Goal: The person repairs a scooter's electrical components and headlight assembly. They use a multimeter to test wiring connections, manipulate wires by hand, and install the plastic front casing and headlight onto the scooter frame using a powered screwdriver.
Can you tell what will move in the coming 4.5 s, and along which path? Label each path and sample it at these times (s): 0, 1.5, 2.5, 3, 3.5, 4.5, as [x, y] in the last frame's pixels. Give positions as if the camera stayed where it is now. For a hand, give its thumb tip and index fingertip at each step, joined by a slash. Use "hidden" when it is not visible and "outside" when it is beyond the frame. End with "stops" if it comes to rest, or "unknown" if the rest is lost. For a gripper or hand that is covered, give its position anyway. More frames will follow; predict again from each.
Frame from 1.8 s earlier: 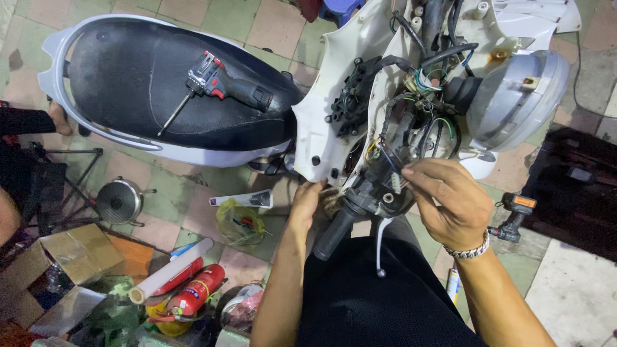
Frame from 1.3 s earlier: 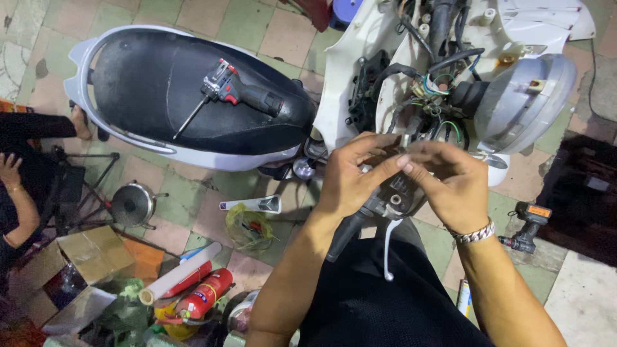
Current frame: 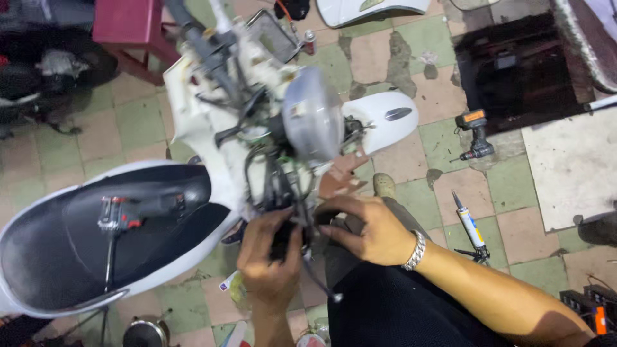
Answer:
left hand: [295, 227]/[286, 213] outside outside outside outside [354, 65]/[355, 71]
right hand: [326, 233]/[320, 215] [493, 28]/[492, 23] outside outside outside [362, 58]/[355, 57]

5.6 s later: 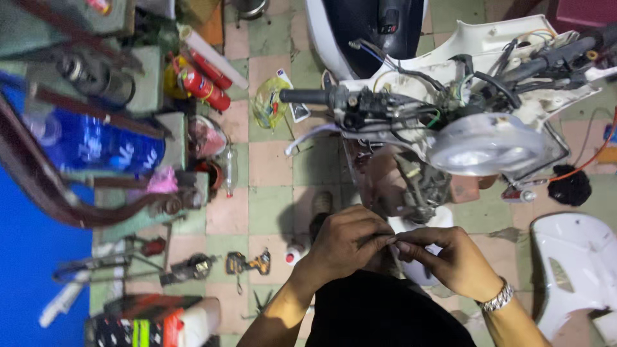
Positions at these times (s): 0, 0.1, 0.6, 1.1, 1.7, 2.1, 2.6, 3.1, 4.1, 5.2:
white wiring connector with colored wires: [355, 44] [355, 44] [355, 44] [336, 53] [315, 64] [310, 74] [301, 63] [302, 86] [297, 85] [301, 100]
short thin jumper wire: [395, 240] [377, 237] [328, 217] [353, 188] [330, 148] [311, 117] [304, 119] [326, 150] [323, 146] [308, 123]
left hand: [391, 240]/[388, 232] [371, 232]/[369, 226] [322, 212]/[318, 206] [303, 80]/[311, 91] [310, 76]/[321, 74] [308, 86]/[326, 82] [303, 78]/[313, 74] [302, 106]/[318, 93] [295, 106]/[313, 91] [300, 124]/[314, 106]
right hand: [405, 250]/[398, 242] [383, 245]/[378, 237] [326, 230]/[338, 221] [356, 195]/[364, 190] [332, 161]/[332, 171] [318, 120]/[325, 123] [295, 121]/[300, 125] [325, 148]/[328, 151] [322, 151]/[334, 154] [310, 132]/[321, 135]

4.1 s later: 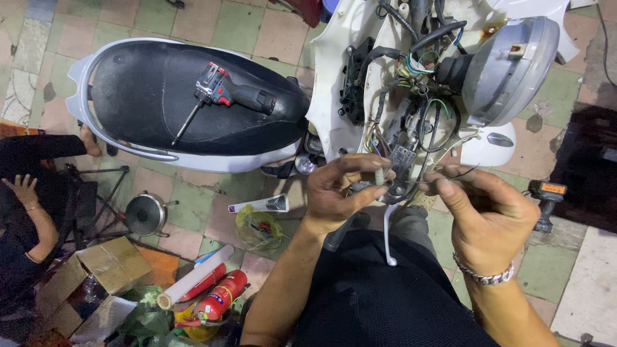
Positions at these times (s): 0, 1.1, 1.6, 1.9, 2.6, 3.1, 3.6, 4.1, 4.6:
white wiring connector with colored wires: [380, 176] [397, 179] [399, 178] [402, 178] [393, 177] stops
short thin jumper wire: [434, 179] [411, 183] [406, 181] [406, 180] [412, 183] [411, 181] [407, 189] [400, 188] [397, 189]
left hand: [377, 189]/[373, 165] [395, 192]/[392, 170] [396, 191]/[394, 171] [398, 190]/[395, 171] [368, 173]/[377, 177] [382, 176]/[387, 178] [385, 182]/[385, 177] [379, 183]/[382, 171] [379, 182]/[383, 173]
right hand: [442, 182]/[449, 172] [424, 185]/[436, 176] [416, 186]/[428, 175] [413, 187]/[423, 178] [410, 189]/[419, 181] [425, 186]/[428, 175] [424, 184]/[427, 173] [414, 195]/[414, 187] [408, 194]/[409, 182]

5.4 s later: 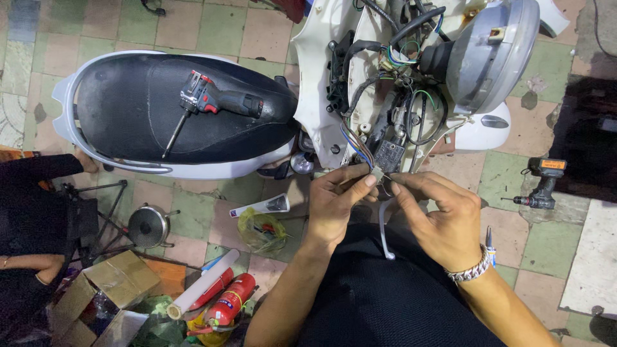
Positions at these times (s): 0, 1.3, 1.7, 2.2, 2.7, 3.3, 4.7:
round headlight assembly: [492, 57] [492, 57] [492, 57] [492, 57] [492, 57] [492, 57] [480, 48]
white wiring connector with colored wires: [377, 174] hidden [298, 162] stops
short thin jumper wire: [387, 184] [390, 181] [381, 178] [398, 164] [462, 139] hidden hidden
left hand: [370, 181]/[372, 169] [362, 181]/[367, 169] [356, 181]/[359, 173] [390, 163]/[389, 154] [399, 43]/[376, 20] [355, 78]/[349, 79] [325, 57]/[324, 30]
right hand: [397, 187]/[398, 176] [416, 174]/[400, 168] [410, 174]/[396, 170] [411, 174]/[401, 172] [472, 137]/[459, 140] [482, 78]/[478, 58] [508, 38]/[508, 2]

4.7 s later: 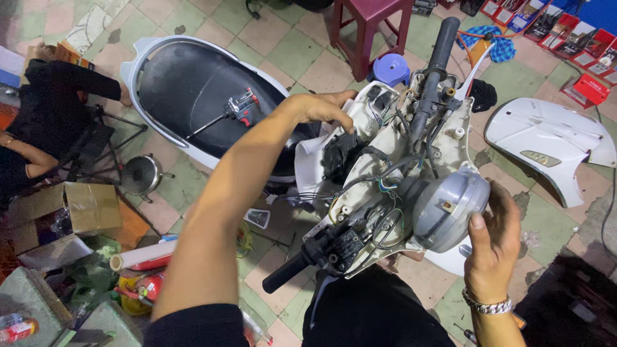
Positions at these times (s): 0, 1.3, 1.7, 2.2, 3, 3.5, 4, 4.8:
round headlight assembly: [449, 210] [451, 213] [456, 214] [459, 213] [469, 212] stops
white plastic handlebar casing: [342, 140] [361, 146] [365, 143] [351, 137] stops
white wiring connector with colored wires: [270, 199] [270, 199] [270, 199] [270, 199] [270, 199] [288, 214] [303, 225] [289, 211]
left hand: [349, 131]/[363, 107] [381, 151]/[366, 100] [379, 160]/[373, 107] [359, 105]/[358, 92] [262, 196]/[274, 195] [288, 220]/[288, 198] [319, 217]/[310, 210] [294, 211]/[285, 196]
right hand: [476, 215]/[496, 185] [474, 213]/[493, 182] [479, 213]/[496, 179] [436, 233]/[504, 177] [377, 266]/[383, 240] [317, 234]/[311, 208] [324, 234]/[323, 224] [334, 234]/[336, 216]

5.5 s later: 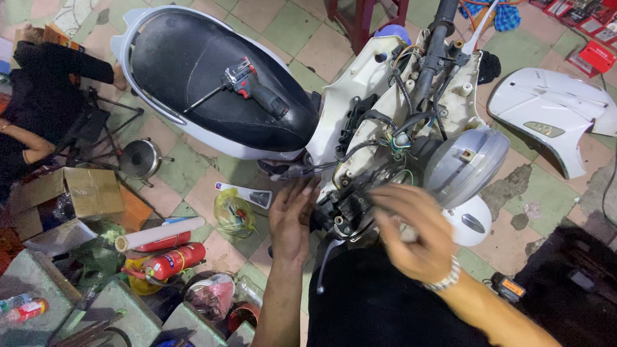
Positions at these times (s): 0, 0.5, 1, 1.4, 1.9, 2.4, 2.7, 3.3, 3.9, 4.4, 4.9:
round headlight assembly: [465, 167] [477, 173] [501, 211] [457, 204] [446, 192] [425, 172] [425, 172] hidden hidden hidden hidden
left hand: [305, 193]/[303, 177] [341, 208]/[340, 199] [383, 206]/[379, 197] [453, 248]/[449, 227] [445, 274]/[440, 250] [417, 251]/[418, 236] [420, 261]/[429, 247] [513, 277]/[522, 263] outside outside outside
right hand: [380, 212]/[382, 196] [447, 194]/[516, 143] [510, 232]/[502, 198] [485, 207]/[469, 191] [469, 203]/[454, 196] [433, 243]/[429, 236] [421, 267]/[420, 263] [538, 285]/[548, 275] outside outside outside

